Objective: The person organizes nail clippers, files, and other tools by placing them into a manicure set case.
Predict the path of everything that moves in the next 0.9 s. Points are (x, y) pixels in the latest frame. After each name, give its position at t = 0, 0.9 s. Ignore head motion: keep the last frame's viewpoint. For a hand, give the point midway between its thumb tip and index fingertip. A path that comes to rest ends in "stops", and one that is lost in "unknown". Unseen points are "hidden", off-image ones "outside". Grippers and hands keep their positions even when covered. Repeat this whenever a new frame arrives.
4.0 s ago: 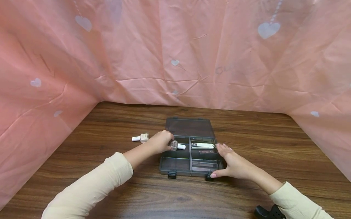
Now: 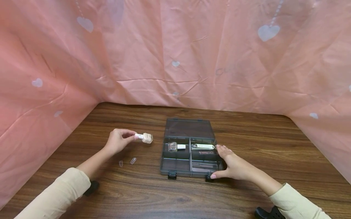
beige nail polish bottle with white cap: (145, 137) (165, 139)
left hand: (140, 136) (159, 138)

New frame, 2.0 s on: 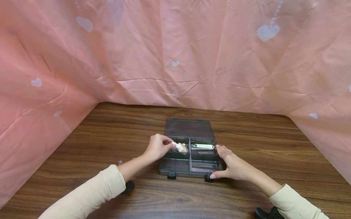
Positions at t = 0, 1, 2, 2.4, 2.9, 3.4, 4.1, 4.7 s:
clear artificial nail tip: (120, 162) (120, 162) (120, 162) (120, 162) (120, 162) (122, 162) (124, 160) (133, 150)

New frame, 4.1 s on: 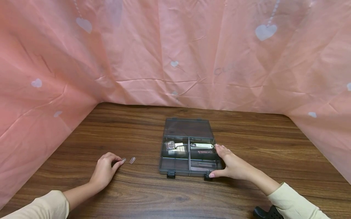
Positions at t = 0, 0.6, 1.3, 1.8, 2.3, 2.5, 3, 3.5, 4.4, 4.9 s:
clear artificial nail tip: (123, 160) (133, 150) (159, 147) (175, 153) (178, 158) (177, 161) stops
left hand: (126, 162) (134, 152) (161, 149) (177, 154) (180, 159) (179, 161) (180, 160) (169, 147) (138, 153) (136, 161)

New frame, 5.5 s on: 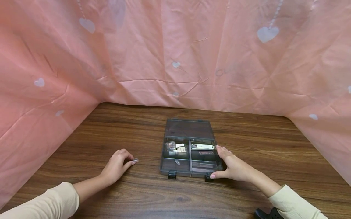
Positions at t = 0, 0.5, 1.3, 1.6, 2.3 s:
clear artificial nail tip: (135, 160) (146, 149) (170, 154) (173, 158) (170, 167)
left hand: (138, 162) (149, 150) (172, 155) (175, 159) (175, 163)

